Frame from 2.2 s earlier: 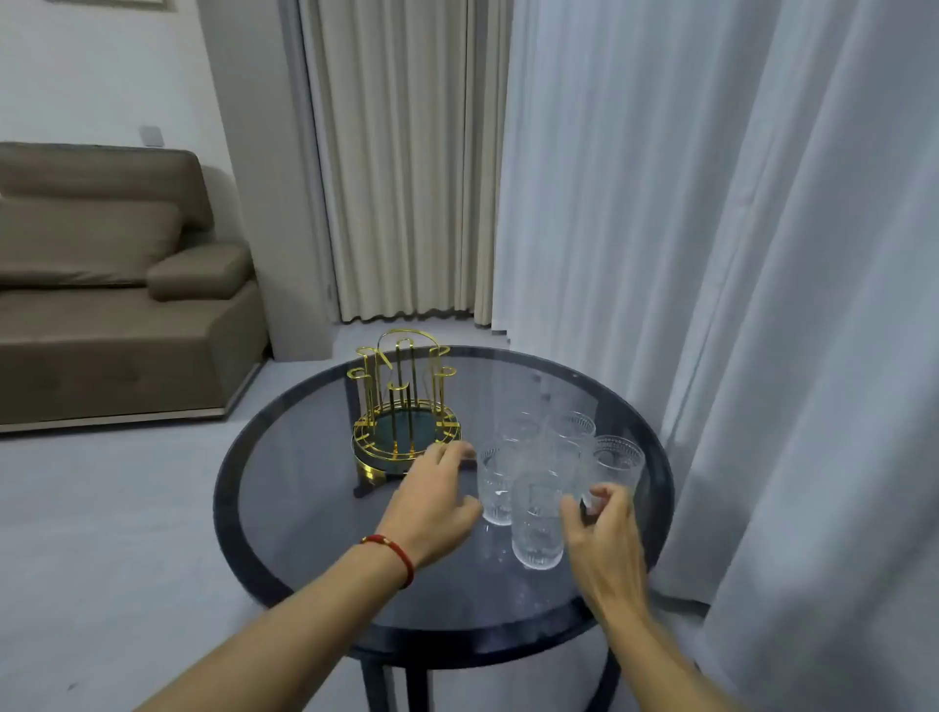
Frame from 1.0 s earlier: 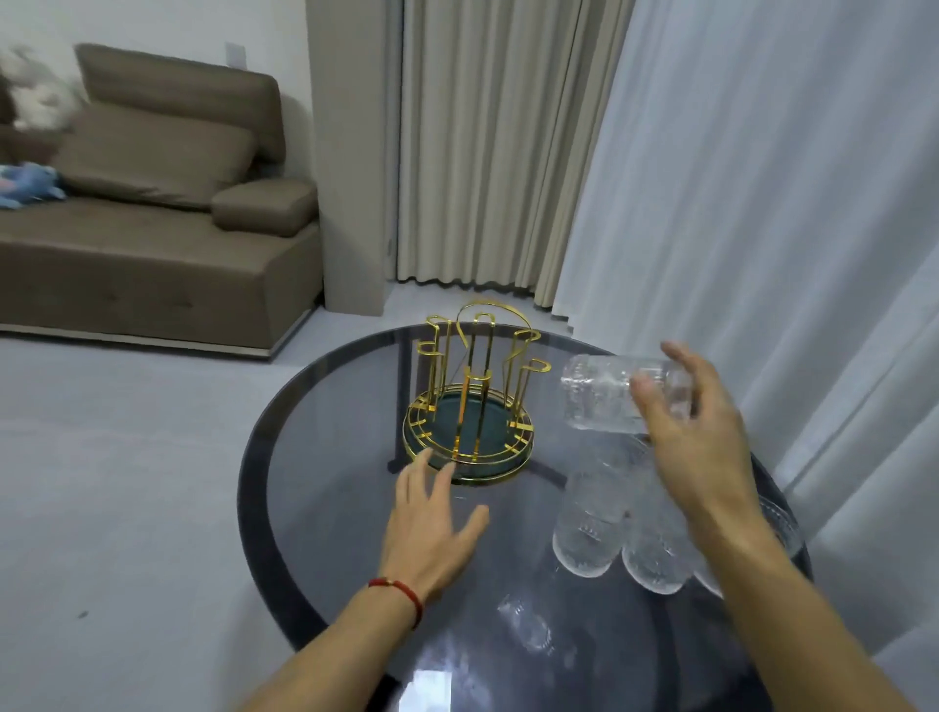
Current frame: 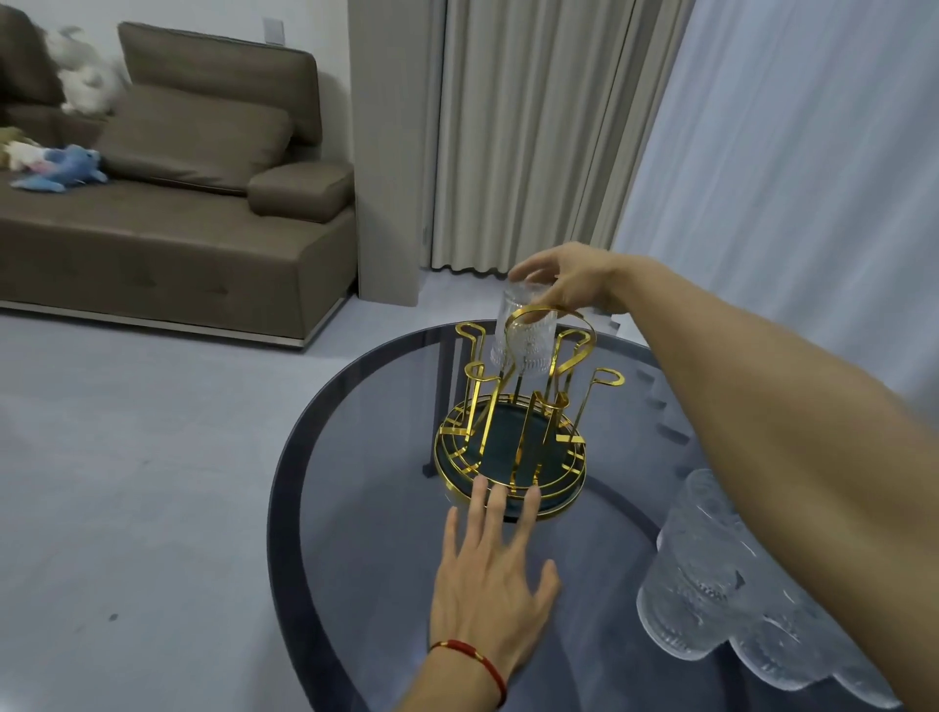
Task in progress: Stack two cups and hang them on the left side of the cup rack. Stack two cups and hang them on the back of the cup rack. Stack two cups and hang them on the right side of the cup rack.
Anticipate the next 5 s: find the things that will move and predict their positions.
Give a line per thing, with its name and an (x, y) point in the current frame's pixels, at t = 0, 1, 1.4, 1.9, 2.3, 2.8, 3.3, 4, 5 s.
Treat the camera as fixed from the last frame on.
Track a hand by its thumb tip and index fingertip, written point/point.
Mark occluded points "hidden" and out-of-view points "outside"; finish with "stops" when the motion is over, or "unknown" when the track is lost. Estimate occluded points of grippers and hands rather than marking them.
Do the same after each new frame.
clear ribbed glass cup: (525, 330) (519, 353) stops
clear ribbed glass cup: (690, 595) (690, 595) (683, 594) (646, 588) (631, 578) (721, 368) (477, 274) (456, 364) (467, 366)
clear ribbed glass cup: (785, 634) (785, 634) (785, 634) (785, 634) (785, 634) (785, 634) (785, 634) hidden (797, 608)
left hand: (555, 555)/(533, 481) (546, 551)/(527, 476) (585, 589)/(564, 505) (730, 643)/(645, 528) (615, 541)/(617, 529) (550, 549)/(525, 478) (545, 552)/(523, 477) (537, 547)/(523, 475) (621, 617)/(601, 532)
right hand: (523, 320)/(509, 281) (687, 378)/(669, 367) (673, 587)/(733, 531) (620, 675)/(646, 524) (663, 573)/(660, 508) (738, 343)/(791, 318) (464, 261)/(488, 203) (444, 361)/(450, 308) (742, 610)/(823, 562)

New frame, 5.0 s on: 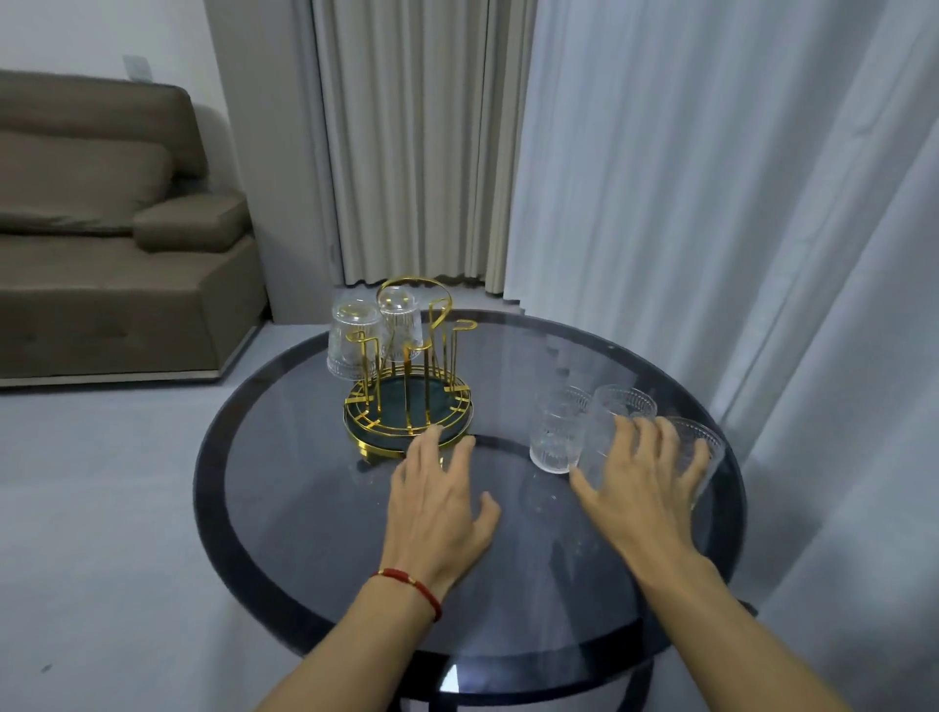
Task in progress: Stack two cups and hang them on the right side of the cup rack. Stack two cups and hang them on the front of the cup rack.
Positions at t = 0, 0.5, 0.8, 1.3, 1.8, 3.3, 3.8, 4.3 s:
clear ribbed glass cup: (605, 455) (594, 450) (490, 471) (473, 437) (514, 307) (440, 327) stops
clear ribbed glass cup: (559, 430) (559, 430) (559, 430) (559, 430) (559, 430) (559, 430) (545, 430) (453, 486)
left hand: (486, 490)/(467, 436) (519, 486)/(503, 438) (533, 468)/(501, 420) (435, 404)/(468, 412) (449, 467)/(413, 416) (448, 468)/(420, 419) (458, 480)/(436, 429) (504, 458)/(477, 456)
right hand: (574, 469)/(623, 424) (573, 487)/(582, 407) (477, 537)/(478, 417) (498, 421)/(495, 395) (541, 280)/(558, 277) (509, 324)/(503, 314) (543, 449)/(533, 385) (440, 546)/(446, 413)

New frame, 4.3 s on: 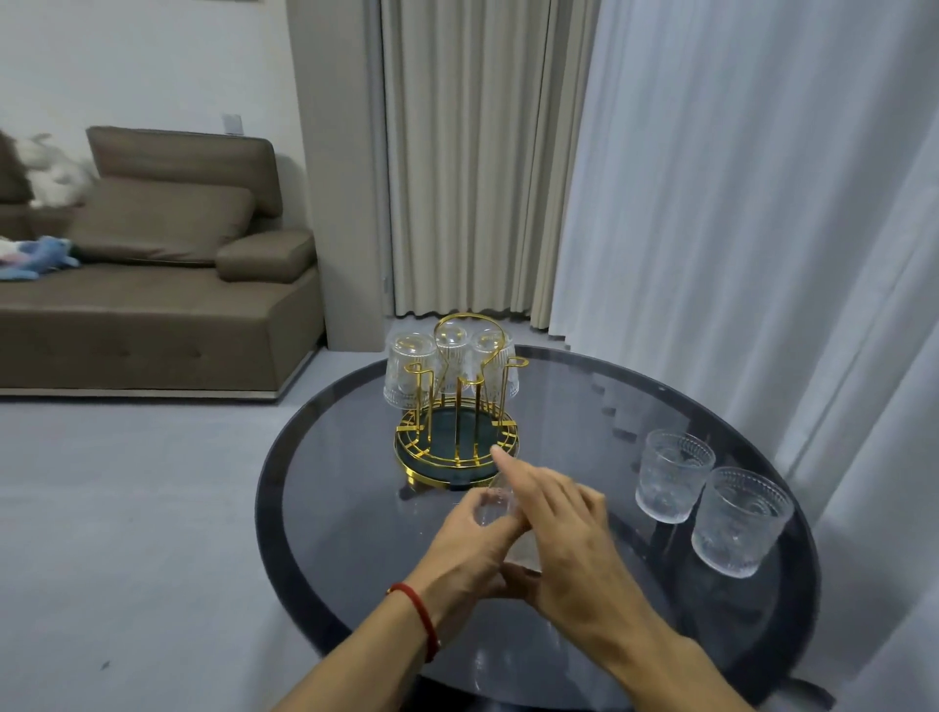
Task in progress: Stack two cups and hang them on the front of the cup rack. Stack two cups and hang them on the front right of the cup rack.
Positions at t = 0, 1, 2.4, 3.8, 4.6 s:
clear ribbed glass cup: (503, 521) (454, 321) (412, 398) stops
clear ribbed glass cup: (739, 521) (739, 521) (739, 521) (747, 498) (565, 489)
left hand: (556, 497)/(525, 492) (449, 482)/(443, 450) (452, 509)/(460, 468) (573, 517)/(576, 497) (494, 465)/(502, 473)
right hand: (487, 581)/(500, 447) (450, 303)/(502, 256) (408, 370)/(439, 360) (701, 502)/(770, 491) (571, 491)/(594, 452)

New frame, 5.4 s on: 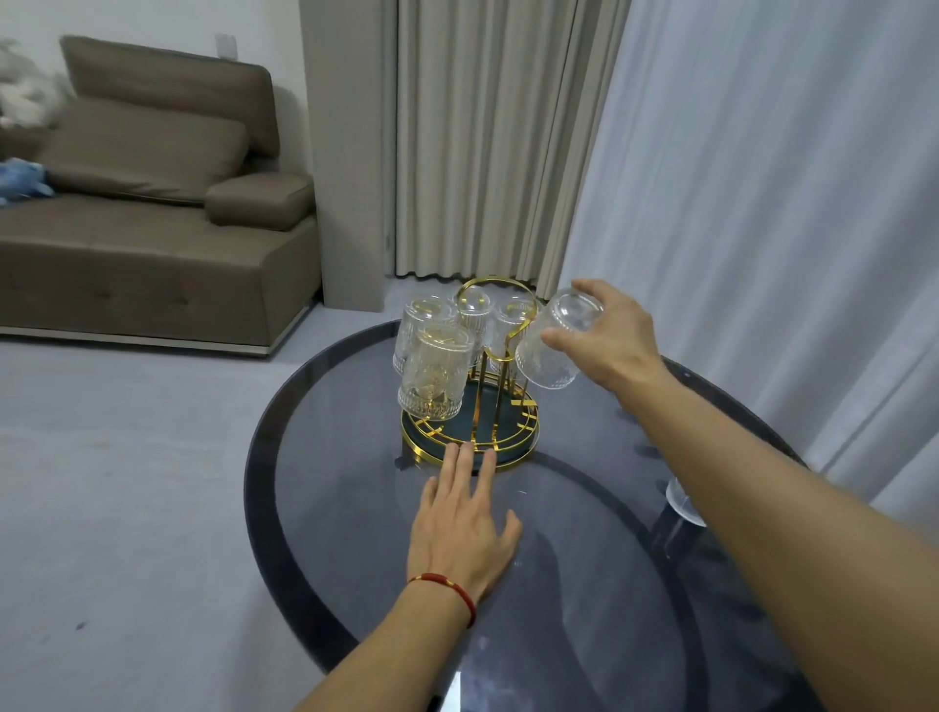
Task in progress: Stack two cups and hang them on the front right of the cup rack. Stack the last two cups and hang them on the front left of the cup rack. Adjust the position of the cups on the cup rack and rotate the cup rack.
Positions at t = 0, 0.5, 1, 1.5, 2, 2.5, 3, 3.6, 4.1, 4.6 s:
clear ribbed glass cup: (558, 339) (535, 368) (544, 369) (544, 369) (544, 369) hidden hidden hidden (517, 393) (522, 392)
clear ribbed glass cup: (685, 499) (685, 499) (685, 499) (711, 473) (574, 496) (554, 362) (495, 365) (489, 391) (449, 398) (449, 398)
left hand: (511, 500)/(487, 439) (511, 501)/(487, 439) (510, 506)/(500, 446) (558, 525)/(570, 474) (547, 449)/(554, 462) (520, 500)/(504, 453) (534, 504)/(511, 448) (533, 510)/(506, 445) (498, 509)/(462, 453) (492, 507)/(456, 449)
right hand: (543, 330)/(576, 278) (516, 365)/(559, 311) (676, 502)/(740, 453) (674, 487)/(739, 479) (566, 530)/(596, 445) (552, 333)/(595, 291) (467, 328)/(505, 292) (489, 342)/(502, 331) (516, 391)/(547, 343) (511, 376)/(541, 327)

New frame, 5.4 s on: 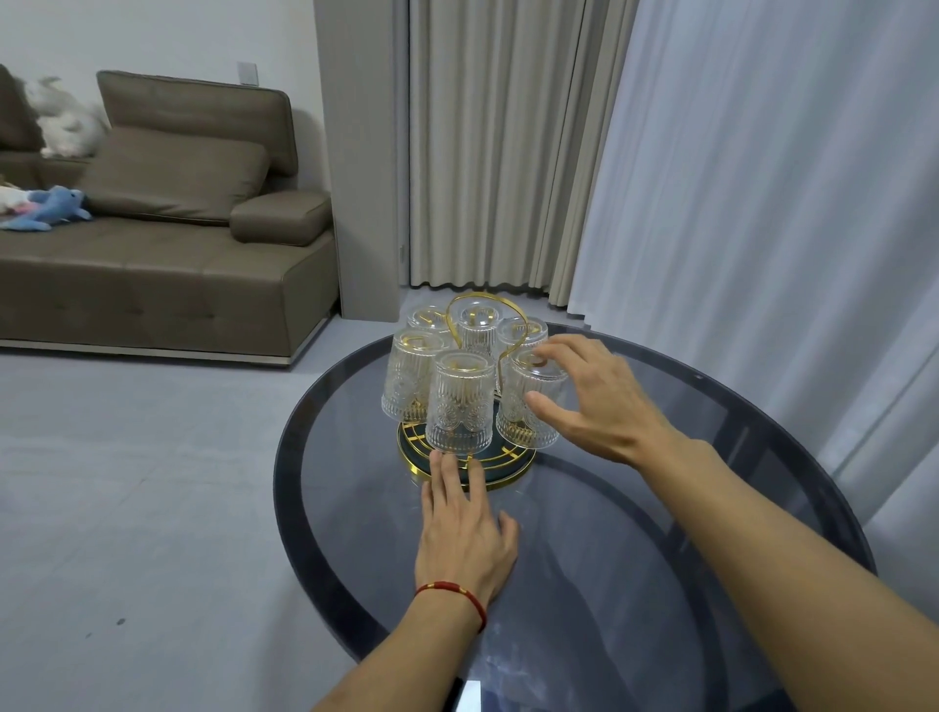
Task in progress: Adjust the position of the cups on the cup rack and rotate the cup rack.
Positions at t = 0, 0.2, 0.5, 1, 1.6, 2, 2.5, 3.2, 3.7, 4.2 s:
right hand: (531, 391)/(535, 352) (540, 397)/(538, 357) (548, 396)/(541, 359) (547, 319)/(553, 295) (542, 303)/(521, 326) (552, 302)/(524, 324) (530, 252)/(502, 285) (475, 246)/(470, 312) (476, 249)/(474, 309) (476, 249)/(474, 302)

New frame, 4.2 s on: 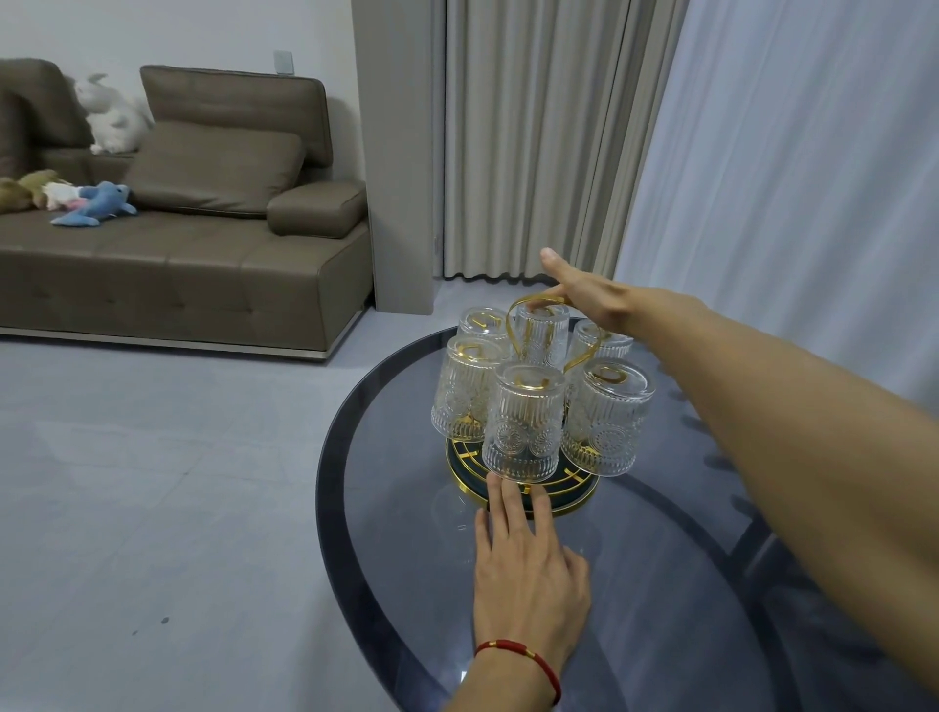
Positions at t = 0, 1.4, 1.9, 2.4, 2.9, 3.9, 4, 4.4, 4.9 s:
right hand: (541, 245)/(531, 304) (595, 405)/(625, 338) (600, 328)/(612, 283) (481, 258)/(505, 322) (489, 253)/(498, 318) (543, 326)/(532, 296) (542, 327)/(533, 297) (541, 325)/(536, 294) (539, 325)/(541, 291)

